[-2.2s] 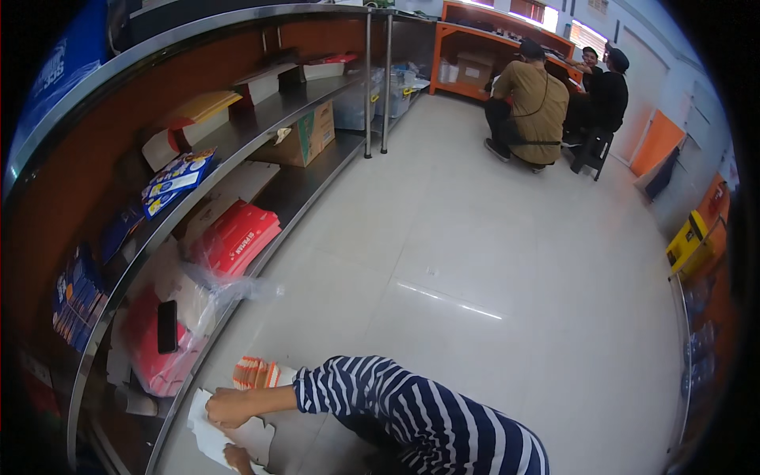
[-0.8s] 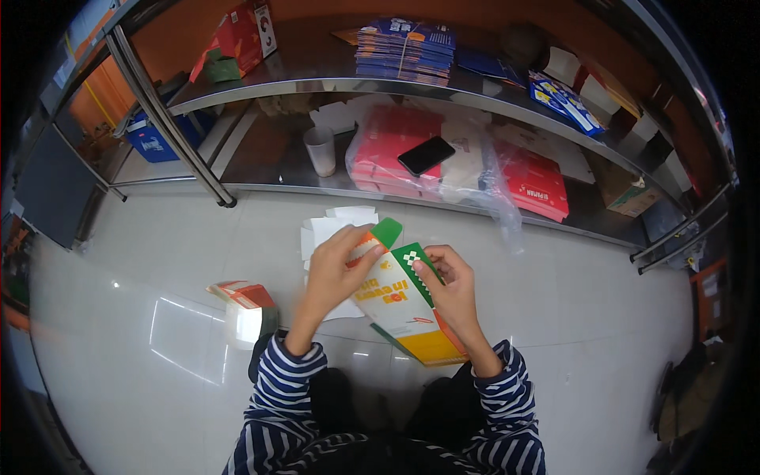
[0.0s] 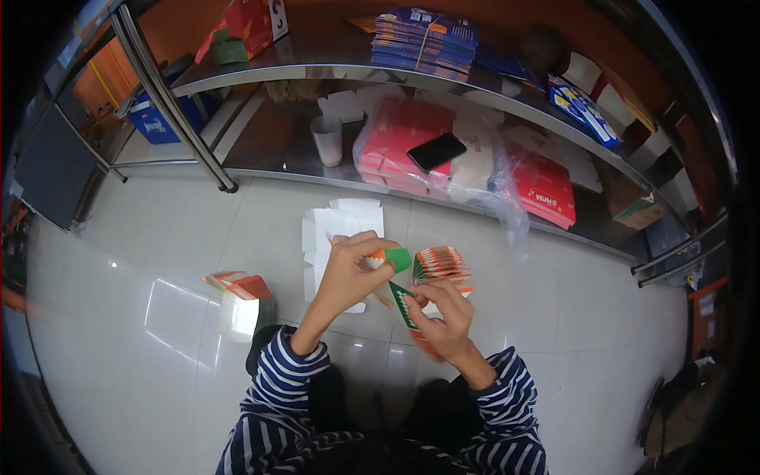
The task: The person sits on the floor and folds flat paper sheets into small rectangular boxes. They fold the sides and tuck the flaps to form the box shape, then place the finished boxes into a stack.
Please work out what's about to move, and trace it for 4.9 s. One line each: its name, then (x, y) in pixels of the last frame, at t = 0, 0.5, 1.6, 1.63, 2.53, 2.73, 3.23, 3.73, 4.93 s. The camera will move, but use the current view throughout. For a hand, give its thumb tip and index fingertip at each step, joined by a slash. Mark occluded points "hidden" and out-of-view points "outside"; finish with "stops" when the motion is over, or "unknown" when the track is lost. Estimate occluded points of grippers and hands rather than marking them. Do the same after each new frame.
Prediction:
printed paper clamshell box sheet: (398, 291) (405, 282) (396, 295) (396, 295) (402, 280) (409, 270) (422, 270) (416, 282) (424, 266)
left hand: (390, 266)/(393, 251) (395, 283)/(405, 260) (387, 322)/(406, 290) (387, 323)/(406, 291) (387, 320)/(421, 268) (387, 319)/(421, 270) (395, 320)/(424, 268) (395, 319)/(431, 267) (412, 284)/(418, 271)
right hand: (407, 300)/(415, 290) (417, 299)/(421, 289) (412, 309)/(411, 296) (412, 310)/(411, 297) (410, 308)/(410, 302) (408, 308)/(409, 303) (419, 305)/(420, 299) (415, 296)/(420, 290) (434, 268)/(434, 251)

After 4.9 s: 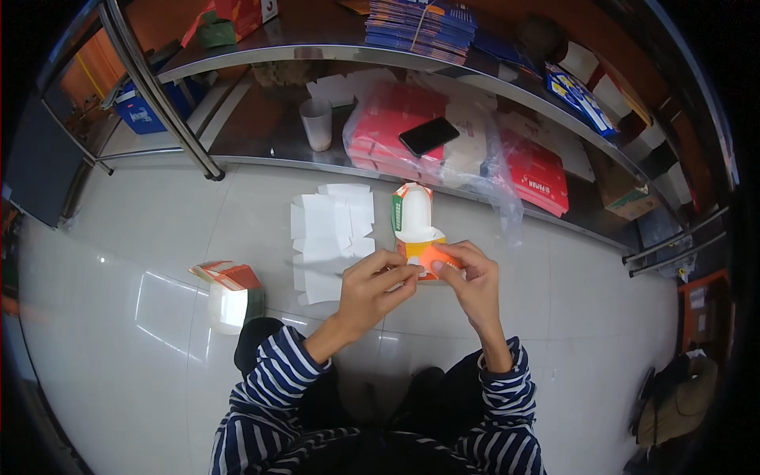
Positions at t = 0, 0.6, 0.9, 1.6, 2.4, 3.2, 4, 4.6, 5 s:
printed paper clamshell box sheet: (425, 261) (384, 243) (388, 234) (389, 233) (401, 250) (414, 276) (424, 282) (422, 276) (403, 278)
left hand: (413, 280)/(420, 267) (415, 288)/(422, 272) (412, 288)/(422, 275) (411, 280)/(419, 269) (371, 256)/(368, 244) (404, 299)/(416, 291) (408, 298)/(415, 293) (400, 289)/(402, 274) (395, 295)/(406, 241)
right hand: (436, 264)/(435, 246) (435, 285)/(423, 265) (434, 289)/(425, 268) (427, 288)/(424, 252) (466, 258)/(467, 239) (425, 279)/(423, 271) (425, 286)/(419, 281) (409, 296)/(413, 266) (406, 299)/(410, 276)

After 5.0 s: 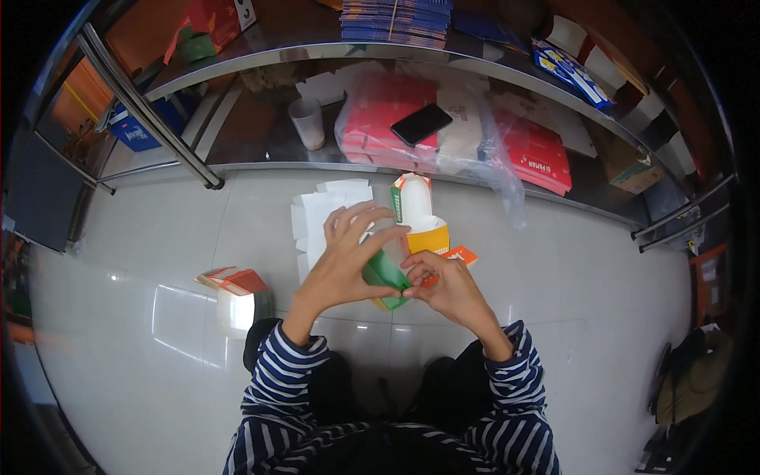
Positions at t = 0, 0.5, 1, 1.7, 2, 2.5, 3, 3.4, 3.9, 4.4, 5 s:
printed paper clamshell box sheet: (401, 271) (390, 259) (416, 249) (418, 226) (414, 240) (391, 265) (401, 247) (399, 225) (401, 228) (397, 229) (388, 239)
left hand: (394, 288)/(400, 233) (364, 236)/(361, 226) (389, 251)/(392, 240) (401, 290)/(398, 267) (402, 294)/(404, 265) (382, 250)/(378, 229) (400, 271)/(405, 259) (402, 273)/(403, 263) (407, 273)/(407, 263) (404, 277)/(409, 265) (396, 276)/(389, 223)
right hand: (407, 292)/(409, 267) (423, 278)/(419, 264) (420, 267)/(420, 257) (418, 274)/(412, 259) (412, 281)/(413, 274) (450, 244)/(447, 225) (424, 257)/(419, 241) (428, 269)/(412, 250) (416, 274)/(417, 253) (423, 278)/(415, 257) (430, 266)/(425, 259)

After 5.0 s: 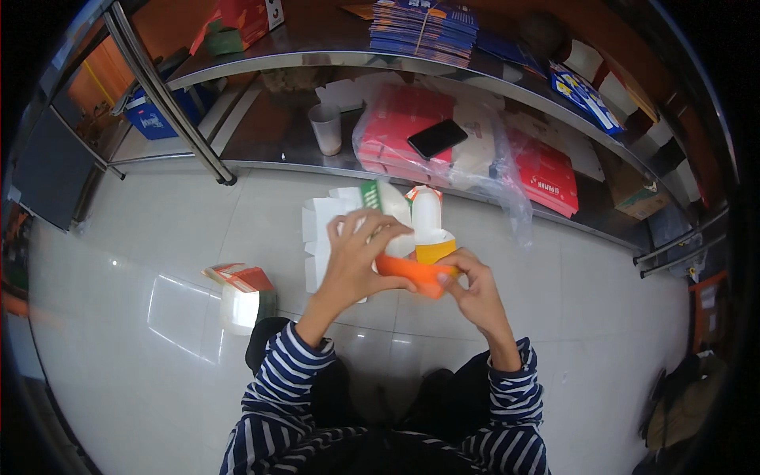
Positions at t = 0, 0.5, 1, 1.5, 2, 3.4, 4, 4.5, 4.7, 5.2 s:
printed paper clamshell box sheet: (401, 247) (406, 252) (394, 262) (394, 262) (396, 246) (392, 266) (387, 257) (405, 257) (407, 260) (427, 272)
left hand: (406, 284)/(404, 231) (395, 268)/(396, 264) (401, 283)/(393, 284) (400, 287)/(396, 286) (403, 283)/(402, 277) (395, 285)/(403, 280) (398, 286)/(400, 283) (408, 297)/(407, 293) (400, 292)/(415, 282) (377, 303)/(382, 297)
right hand: (440, 276)/(435, 270) (450, 271)/(446, 259) (415, 295)/(416, 286) (415, 297)/(417, 295) (421, 289)/(420, 287) (417, 293)/(415, 286) (422, 291)/(416, 285) (420, 290)/(434, 263) (418, 290)/(432, 260) (487, 234)/(458, 232)

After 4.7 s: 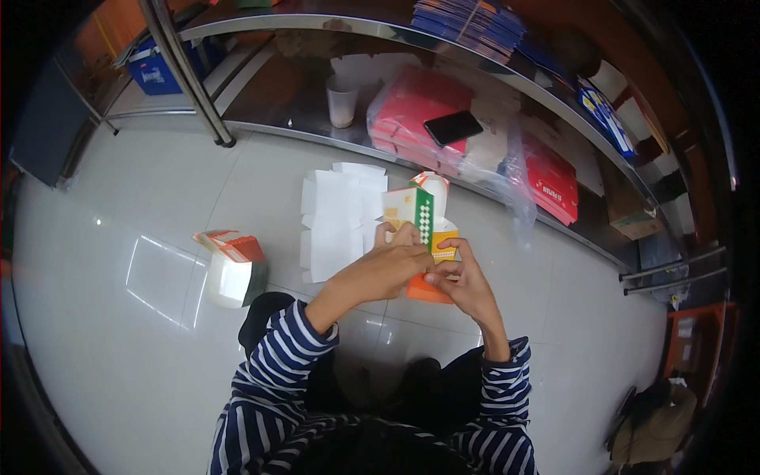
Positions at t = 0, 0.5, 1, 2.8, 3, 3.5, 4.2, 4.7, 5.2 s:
printed paper clamshell box sheet: (418, 246) (441, 261) (464, 280) (409, 305) (408, 309) (454, 328) (458, 299) (440, 279) (450, 304)
stack of nested orange-and-white paper boxes: (439, 216) (439, 216) (439, 216) (438, 247) (448, 251) (447, 254) (440, 244) (447, 236) (445, 251)
left hand: (408, 279)/(424, 270) (388, 289)/(397, 284) (403, 287)/(410, 280) (421, 269)/(418, 260) (412, 285)/(413, 277) (455, 293)/(459, 268) (444, 248)/(456, 230) (447, 245)/(454, 228) (441, 269)/(454, 233)
right hand: (426, 278)/(442, 249) (503, 231)/(472, 224) (514, 230)/(505, 204) (424, 296)/(422, 285) (446, 295)/(451, 281) (470, 322)/(481, 313) (485, 302)/(488, 301) (453, 276)/(457, 275) (466, 306)/(473, 307)

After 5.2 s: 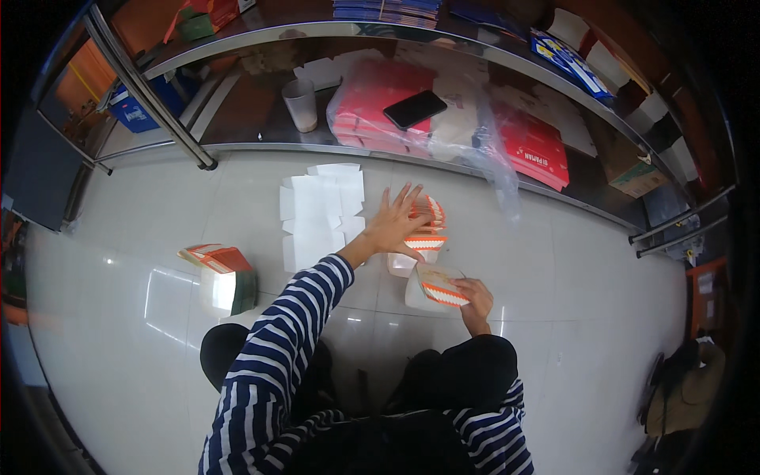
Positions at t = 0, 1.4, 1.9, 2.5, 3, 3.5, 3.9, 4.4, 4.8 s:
printed paper clamshell box sheet: (436, 289) (421, 257) (421, 252) (420, 256) (391, 241) stops
printed paper clamshell box sheet: (313, 226) (313, 226) (313, 226) (314, 229) (305, 207) (302, 270) (328, 269) (317, 254) (322, 271)
left hand: (422, 254)/(430, 215) (432, 225)/(430, 220) (432, 227)/(428, 221) (312, 284)/(316, 252) (287, 208)/(294, 203) (305, 190)/(308, 167) (314, 212)/(313, 198) (325, 255)/(328, 237) (337, 288)/(346, 273)
right hand: (454, 289)/(460, 289) (442, 249)/(444, 243) (408, 260)/(407, 249) (405, 274)/(403, 258) (442, 249)/(436, 228) (347, 225)/(351, 214) (366, 249)/(373, 236) (360, 276)/(366, 265) (367, 306)/(368, 300)

